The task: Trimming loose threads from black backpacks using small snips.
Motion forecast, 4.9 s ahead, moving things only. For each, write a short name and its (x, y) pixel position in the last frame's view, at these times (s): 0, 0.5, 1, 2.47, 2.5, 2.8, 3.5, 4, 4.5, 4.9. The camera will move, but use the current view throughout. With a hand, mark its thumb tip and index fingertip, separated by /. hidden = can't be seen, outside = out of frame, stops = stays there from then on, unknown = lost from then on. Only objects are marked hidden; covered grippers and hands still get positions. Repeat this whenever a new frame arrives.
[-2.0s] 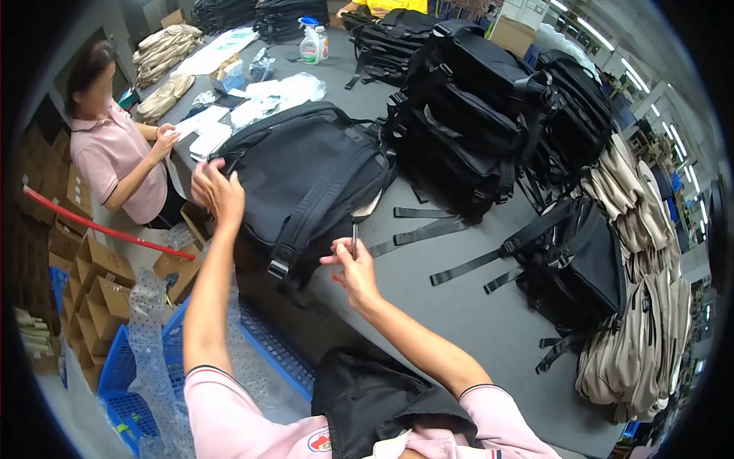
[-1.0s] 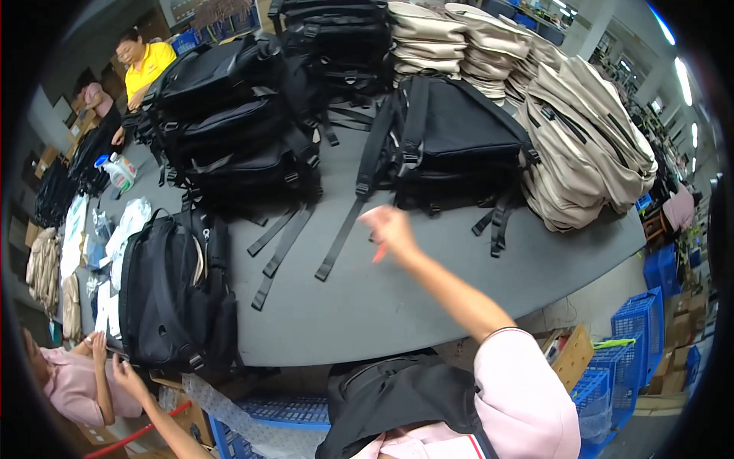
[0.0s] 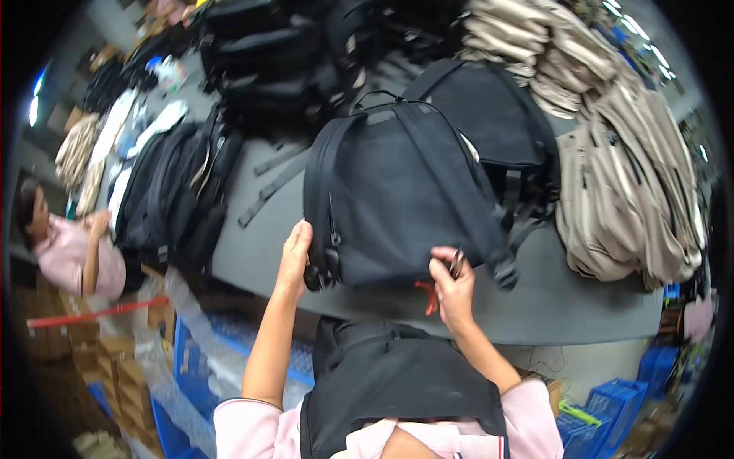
black backpack: (399, 197) (371, 239) (364, 259) (365, 268) (366, 268) (366, 271) (366, 266) (370, 269) (372, 270) (375, 266)
thread snips with orange cord: (456, 264) (453, 207) (391, 260) (370, 156) (371, 157) (370, 157) (368, 147) (367, 145) (366, 148) (358, 149)
left hand: (308, 225)/(313, 218) (298, 261)/(290, 248) (330, 162)/(325, 149) (350, 150)/(355, 157) (350, 150)/(355, 156) (349, 149)/(354, 156) (342, 143)/(348, 139) (351, 141)/(350, 148) (347, 137)/(347, 152) (348, 132)/(350, 149)
right hand: (434, 263)/(432, 253) (441, 206)/(437, 199) (394, 266)/(390, 240) (370, 160)/(372, 153) (371, 160)/(372, 154) (369, 162)/(371, 153) (359, 154)/(361, 155) (358, 153)/(359, 156) (357, 156)/(358, 158) (351, 154)/(355, 151)

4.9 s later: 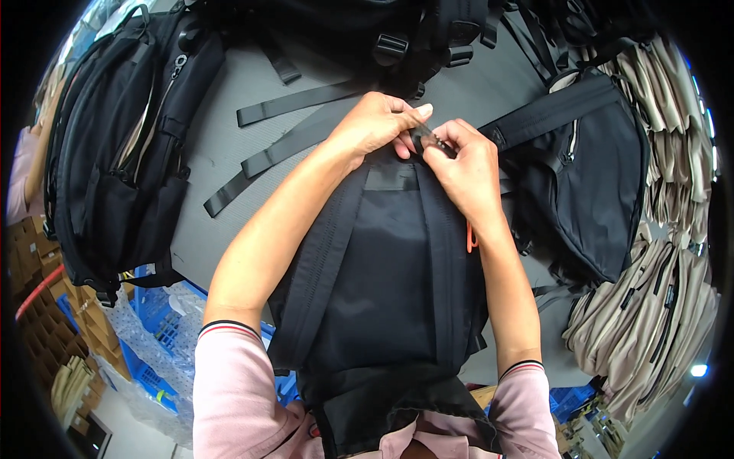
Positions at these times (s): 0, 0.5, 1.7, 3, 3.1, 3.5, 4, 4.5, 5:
thread snips with orange cord: (439, 143) (458, 137) (451, 150) (409, 123) (401, 138) (409, 110) (412, 104) (410, 129) (409, 124)
left hand: (436, 108)/(421, 129) (435, 113)/(422, 128) (437, 113)/(426, 125) (366, 143)/(371, 108) (366, 141)/(368, 107) (380, 139)/(364, 117) (377, 143)/(377, 130) (379, 139)/(381, 125) (380, 140)/(381, 123)
right hand: (424, 147)/(432, 142) (443, 141)/(440, 145) (455, 159)/(456, 141) (401, 133)/(409, 109) (401, 147)/(404, 126) (408, 119)/(405, 102) (415, 113)/(419, 105) (413, 137)/(415, 118) (415, 131)/(412, 115)

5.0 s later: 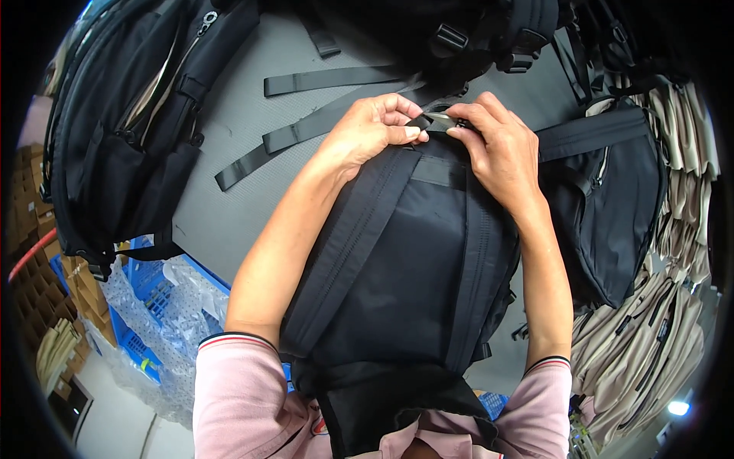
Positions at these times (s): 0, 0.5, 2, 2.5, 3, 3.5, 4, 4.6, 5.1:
black backpack: (407, 243) (407, 243) (406, 254) (414, 257) (416, 264) (419, 272) (424, 279) (415, 274) (420, 278)
thread snips with orange cord: (452, 122) (449, 115) (496, 220) (489, 241) (505, 262) (499, 263) (486, 288) (484, 280) (481, 306)
left hand: (417, 132)/(419, 115) (415, 127)/(412, 111) (415, 129)/(409, 110) (418, 132)/(414, 104) (484, 181)/(483, 145) (470, 235)/(454, 217) (486, 214)/(470, 233) (479, 238)/(449, 231) (505, 208)/(489, 185)
right hand: (456, 130)/(457, 113) (447, 122)/(452, 107) (476, 216)/(510, 216) (469, 243)/(493, 225) (472, 276)/(496, 249) (473, 268)/(491, 249) (457, 290)/(480, 266) (457, 277)/(476, 262) (449, 302)/(473, 288)

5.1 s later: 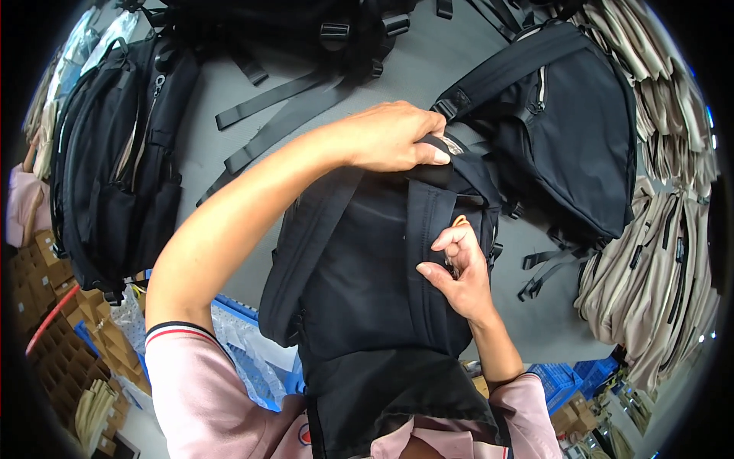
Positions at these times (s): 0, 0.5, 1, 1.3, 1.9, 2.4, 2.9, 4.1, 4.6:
black backpack: (378, 247) (386, 266) (386, 286) (388, 284) (389, 282) (390, 282) (390, 282) (389, 279) (385, 273)
thread snips with orange cord: (452, 264) (469, 278) (458, 283) (463, 285) (468, 278) (476, 258) (471, 269) (469, 237) (465, 217)
left hand: (441, 159)/(423, 145) (425, 200)/(424, 207) (441, 225)/(430, 228) (442, 225)/(431, 230) (440, 226)/(428, 225) (441, 225)/(431, 226) (444, 227)/(431, 229) (447, 204)/(435, 211) (389, 168)/(387, 174)
right hand: (418, 267)/(437, 246) (456, 276)/(467, 263) (470, 295)/(474, 275) (473, 294)/(479, 278) (478, 286)/(481, 271) (480, 278)/(482, 254) (481, 278)/(479, 260) (470, 259)/(471, 218) (472, 214)/(451, 192)

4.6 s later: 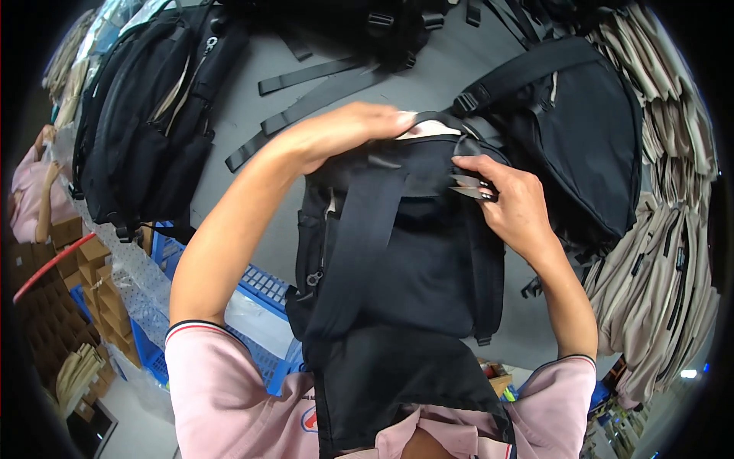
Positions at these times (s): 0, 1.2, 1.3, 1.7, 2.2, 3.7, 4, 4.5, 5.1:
black backpack: (401, 229) (409, 222) (413, 219) (412, 189) (409, 194) (401, 201) (386, 204) (388, 216) (384, 288)
thread snips with orange cord: (477, 188) (515, 209) (503, 208) (556, 111) (540, 96) (465, 127) (432, 134) (307, 233) (399, 296)
left hand: (415, 130)/(410, 144) (387, 200)/(357, 137) (376, 191)/(352, 142) (361, 52)/(367, 58) (361, 69)/(364, 79) (348, 73)/(351, 89) (310, 87)/(322, 108) (275, 278)/(284, 266) (355, 344)/(351, 306)
right hand: (483, 187)/(465, 163) (502, 201)/(505, 192) (485, 210)/(485, 202) (530, 112)/(530, 102) (508, 84)/(508, 87) (466, 132)/(453, 94) (430, 132)/(420, 116) (295, 243)/(314, 228) (381, 286)/(377, 275)

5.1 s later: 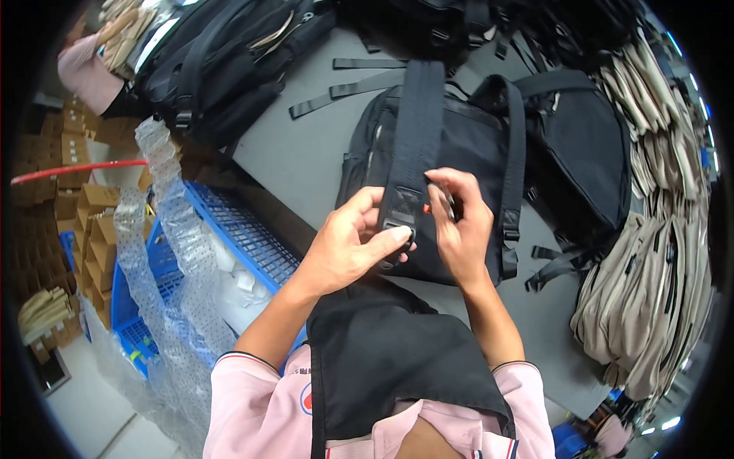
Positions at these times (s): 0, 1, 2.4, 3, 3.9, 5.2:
black backpack: (442, 178) (449, 186) (454, 182) (450, 180) (459, 177) (448, 180)
thread snips with orange cord: (446, 202) (450, 228) (452, 229) (446, 227) (432, 157) (456, 226)
left hand: (407, 230)/(405, 203) (418, 247)/(414, 221) (422, 244)/(419, 219) (416, 247)/(415, 220) (436, 252)/(425, 240) (405, 196)/(398, 217)
right hand: (430, 196)/(434, 173) (444, 232)/(459, 217) (447, 233)/(460, 219) (441, 233)/(452, 217) (412, 158)/(397, 161) (445, 232)/(451, 215)

